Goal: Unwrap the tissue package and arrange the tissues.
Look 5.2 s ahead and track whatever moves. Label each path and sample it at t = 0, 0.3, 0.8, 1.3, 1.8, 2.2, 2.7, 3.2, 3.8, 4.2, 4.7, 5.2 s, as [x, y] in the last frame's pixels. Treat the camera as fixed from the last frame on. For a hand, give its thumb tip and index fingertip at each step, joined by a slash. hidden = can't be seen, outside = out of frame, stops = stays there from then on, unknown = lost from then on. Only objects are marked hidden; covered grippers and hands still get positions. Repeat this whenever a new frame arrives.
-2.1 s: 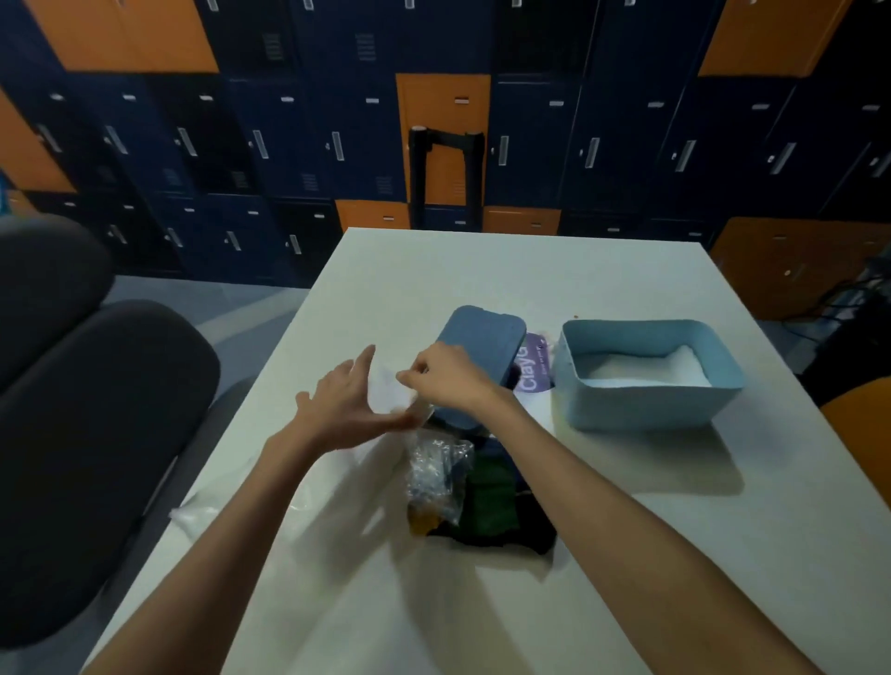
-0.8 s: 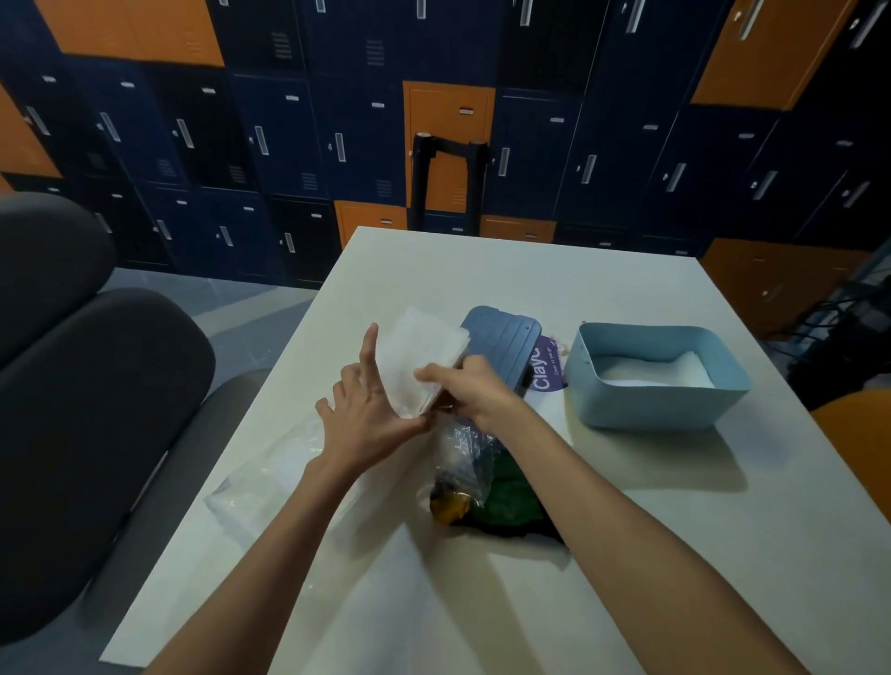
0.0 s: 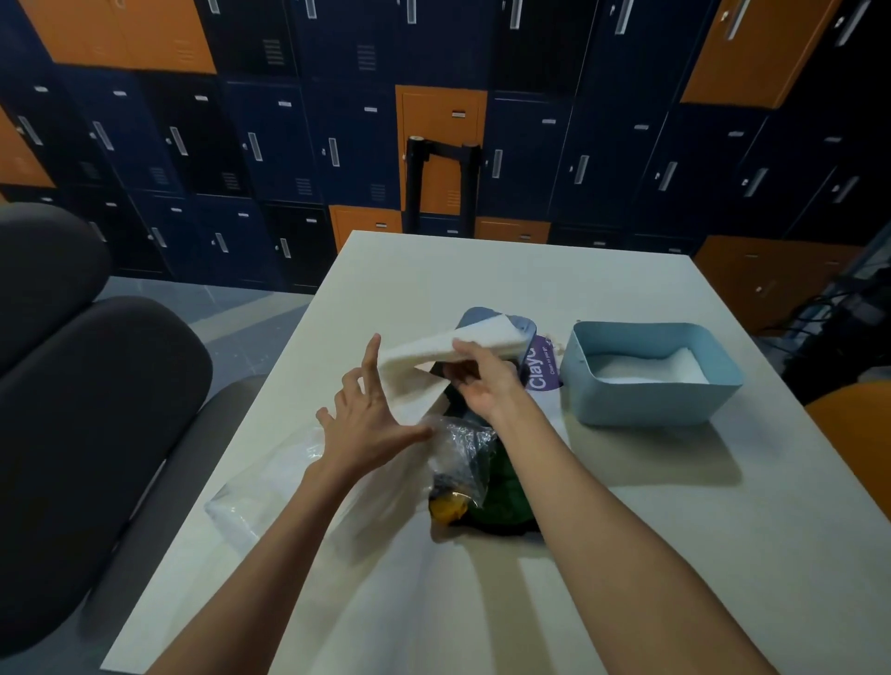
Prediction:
stack of white tissues: [439, 356] [457, 337] [595, 336] [693, 410] [689, 409] [688, 451] [700, 413] [683, 352] [676, 364] [648, 367] [642, 370] [654, 364]
clear plastic tissue wrapper: [331, 480] [338, 481] [340, 453] stops
left hand: [440, 422]/[373, 332] [444, 373]/[379, 314] [565, 326]/[561, 314] [680, 406]/[669, 372] [658, 408]/[679, 372] [639, 441]/[628, 412] [619, 417]/[623, 394] [600, 359]/[588, 349] [619, 352]/[596, 318] [589, 345]/[585, 343] [582, 355]/[579, 352] [551, 304]/[548, 291]
right hand: [445, 350]/[455, 345] [468, 344]/[476, 335] [608, 348]/[607, 332] [694, 419]/[693, 384] [720, 383]/[717, 361] [751, 478]/[751, 448] [777, 443]/[774, 428] [736, 351]/[748, 359] [723, 345]/[726, 338] [690, 374]/[665, 359] [684, 377]/[659, 358] [607, 305]/[592, 303]

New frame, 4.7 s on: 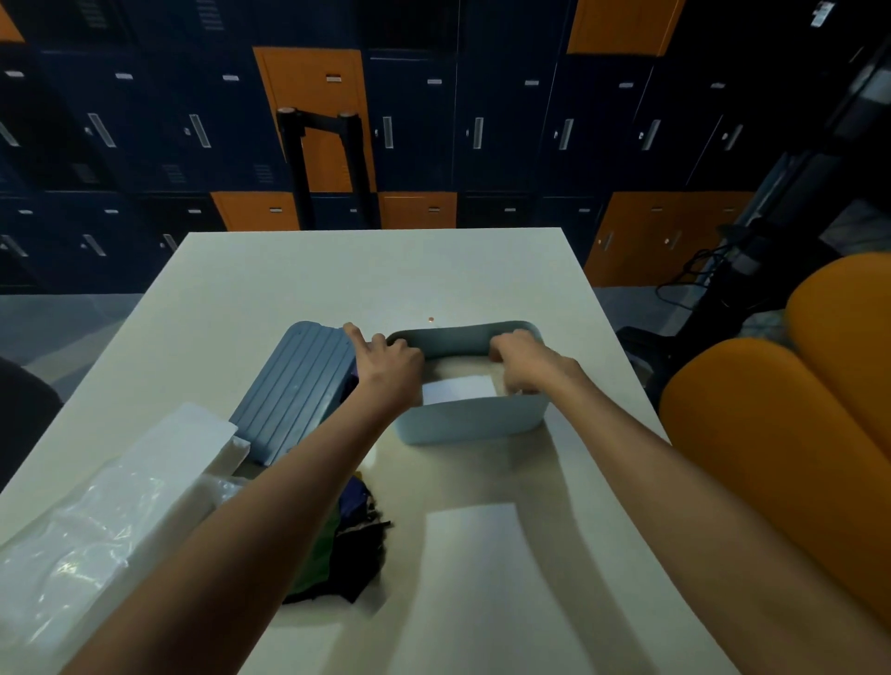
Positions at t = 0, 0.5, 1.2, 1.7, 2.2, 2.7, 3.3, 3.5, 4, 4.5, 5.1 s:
stack of white tissues: hidden hidden [165, 460] [148, 451] [180, 414] [181, 351] [215, 378] [247, 383] [462, 476] [503, 493] [503, 498]
clear plastic tissue wrapper: [104, 526] [104, 526] [82, 573] [73, 579] [73, 579] [90, 556] stops
left hand: [399, 373]/[403, 367] [327, 332]/[327, 315] [216, 482]/[154, 402] [197, 486]/[142, 404] [206, 474]/[131, 395] [179, 353]/[170, 311] [226, 369]/[232, 337] [258, 362]/[274, 327] [400, 451]/[395, 438] [455, 489]/[446, 447] [451, 482]/[442, 442]
right hand: [515, 380]/[496, 359] [400, 322]/[387, 320] [196, 449]/[224, 444] [197, 425]/[209, 430] [218, 416]/[233, 403] [246, 329]/[240, 315] [269, 363]/[273, 345] [300, 341]/[314, 315] [531, 489]/[542, 462] [547, 514]/[568, 481] [560, 518]/[572, 474]

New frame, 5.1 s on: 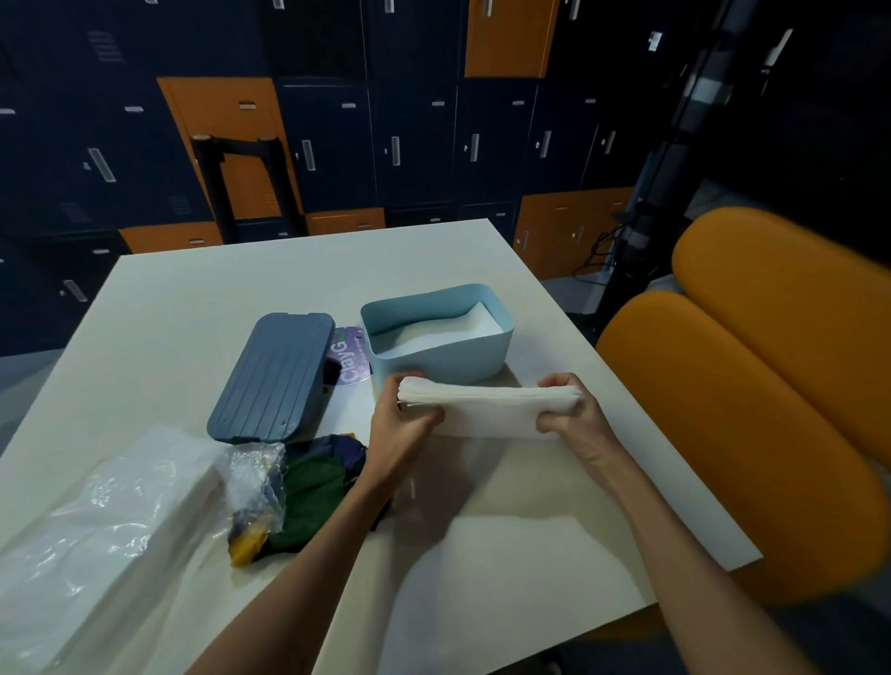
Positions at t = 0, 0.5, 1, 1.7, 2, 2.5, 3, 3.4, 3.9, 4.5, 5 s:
stack of white tissues: [489, 409] [485, 391] [488, 394] [451, 299] [440, 316] [435, 324] [426, 333] stops
clear plastic tissue wrapper: [118, 536] [118, 536] [118, 536] [118, 536] [118, 536] [118, 536] [118, 536] [118, 536] [118, 536] [92, 595] [92, 591]
left hand: [441, 412]/[427, 381] [435, 400]/[428, 396] [429, 395]/[427, 388] [389, 321]/[377, 314] [382, 348]/[367, 328] [378, 330]/[373, 309] [362, 347]/[363, 338] [389, 314]/[377, 295] [210, 420]/[165, 379] [197, 509]/[111, 428] [188, 504]/[89, 420]
right hand: [535, 426]/[538, 389] [539, 414]/[533, 379] [538, 405]/[544, 376] [515, 296]/[518, 297] [494, 304]/[497, 303] [487, 296]/[466, 287] [480, 320]/[459, 313] [454, 304]/[448, 298] [256, 365]/[246, 372] [188, 461]/[201, 456] [180, 447]/[193, 441]

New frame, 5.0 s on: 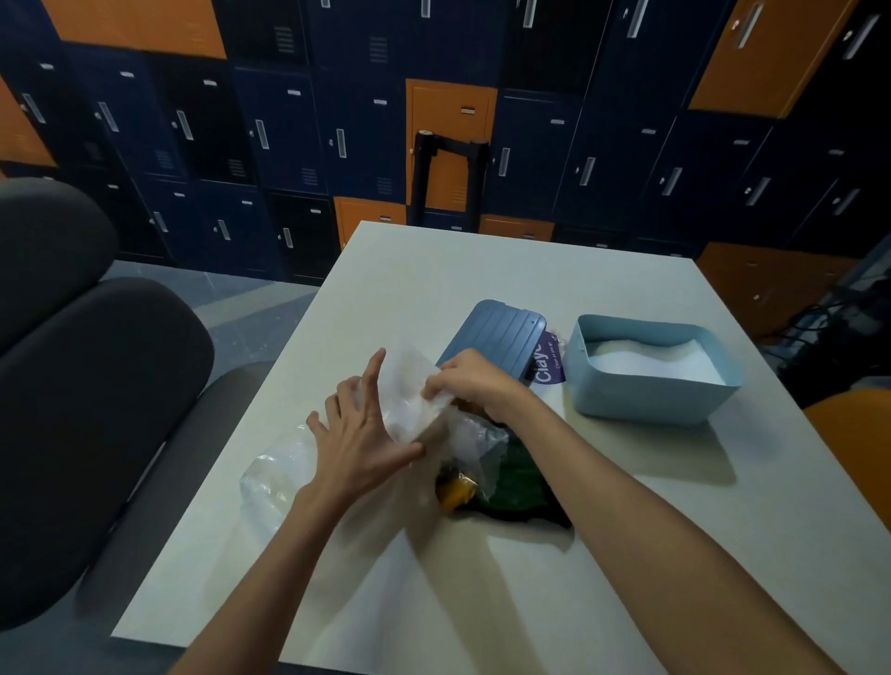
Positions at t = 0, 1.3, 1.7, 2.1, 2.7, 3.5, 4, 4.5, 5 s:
stack of white tissues: [408, 398] [627, 345] [697, 408] [715, 407] [717, 459] [724, 451] [739, 411] [678, 345] [678, 353]
clear plastic tissue wrapper: [348, 480] [352, 440] stops
left hand: [424, 441]/[375, 349] [596, 337]/[571, 296] [672, 409]/[670, 374] [670, 400]/[685, 384] [640, 442]/[641, 421] [628, 437]/[654, 415] [638, 404]/[668, 391] [601, 345]/[589, 342] [602, 339]/[588, 320]
right hand: [424, 393]/[437, 391] [629, 325]/[637, 303] [699, 399]/[714, 376] [737, 394]/[763, 317] [785, 487]/[785, 456] [776, 481]/[779, 453] [795, 444]/[797, 422] [744, 361]/[739, 366] [743, 345]/[733, 319]

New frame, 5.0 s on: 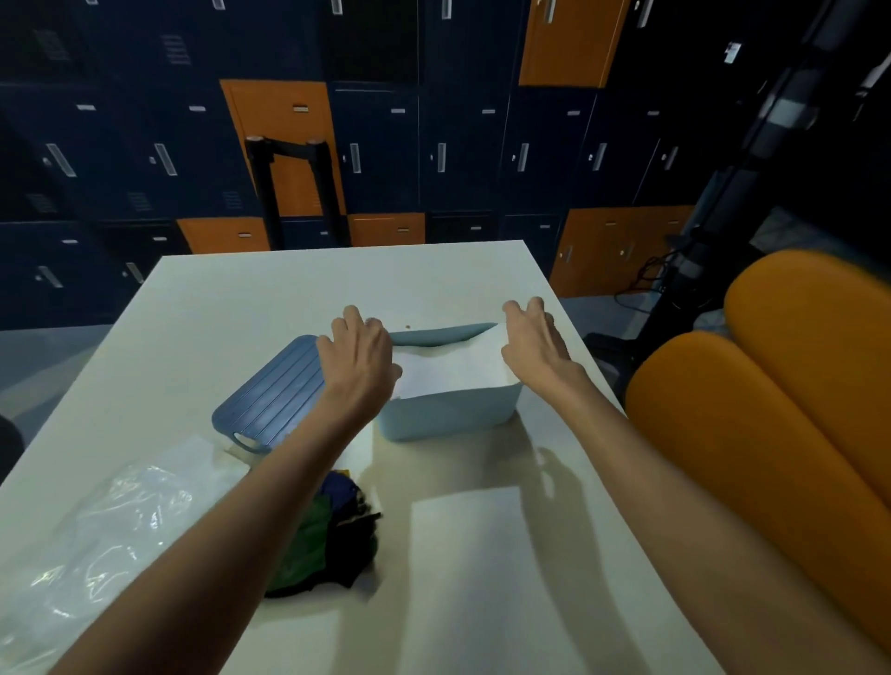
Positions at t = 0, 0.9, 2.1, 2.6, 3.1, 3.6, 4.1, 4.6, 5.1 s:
stack of white tissues: hidden hidden [170, 503] [155, 496] [171, 481] [191, 418] [206, 436] [138, 443] [144, 449]
clear plastic tissue wrapper: [111, 536] [111, 536] [83, 625] [42, 632] outside outside stops
left hand: [385, 361]/[368, 344] [379, 380]/[386, 383] [203, 537]/[139, 436] [193, 524]/[113, 435] [179, 539]/[108, 440] [147, 466]/[103, 409] [140, 394]/[171, 444] [116, 445]/[126, 437] [122, 452]/[117, 449]
right hand: [521, 339]/[513, 314] [496, 365]/[482, 348] [216, 485]/[227, 487] [187, 469]/[197, 459] [179, 486]/[202, 464] [218, 381]/[241, 351] [222, 419]/[234, 393] [204, 430]/[213, 401] [298, 423]/[283, 395]

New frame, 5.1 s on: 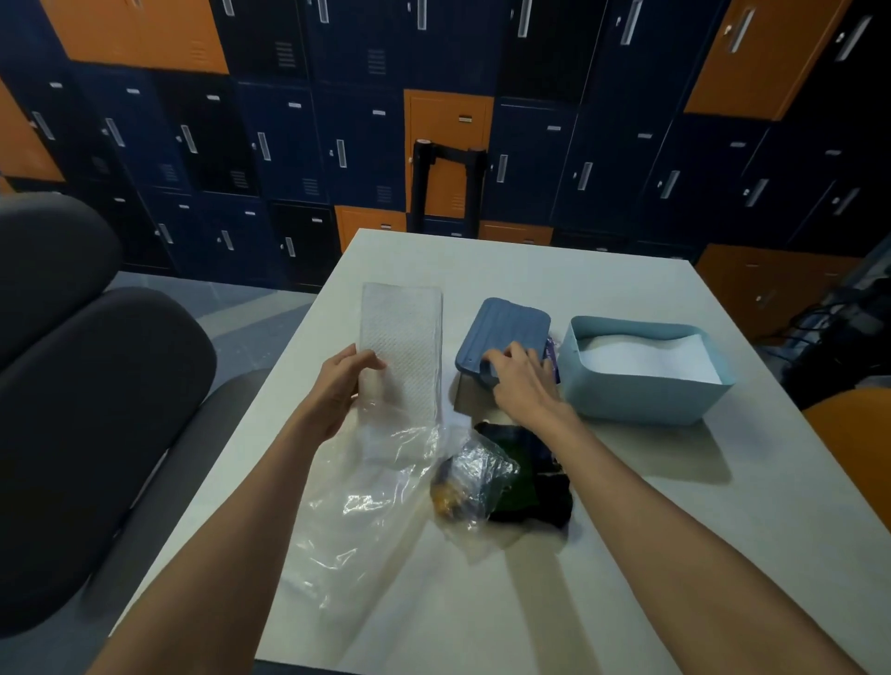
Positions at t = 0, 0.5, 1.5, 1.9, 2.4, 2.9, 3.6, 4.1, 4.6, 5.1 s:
stack of white tissues: [400, 369] [432, 303] [415, 341] [398, 333] [341, 369] [356, 375] [439, 344] [605, 346] [713, 457] [711, 457]
loose folded white tissue: hidden hidden hidden hidden [425, 367] [431, 370] [490, 316] hidden hidden hidden
left hand: [384, 368]/[382, 363] [409, 316]/[413, 269] [394, 316]/[391, 317] [385, 306]/[391, 322] [328, 345]/[334, 346] [345, 352]/[345, 354] [421, 321]/[429, 329] [605, 340]/[593, 326] [662, 466]/[663, 440] [684, 448]/[650, 397]
right hand: [503, 380]/[491, 354] [436, 317]/[429, 298] [454, 294]/[427, 314] [420, 289]/[414, 290] [451, 394]/[455, 393] [449, 404]/[473, 381] [485, 344]/[470, 331] [642, 401]/[641, 372] [782, 481]/[777, 447] [770, 481]/[774, 440]

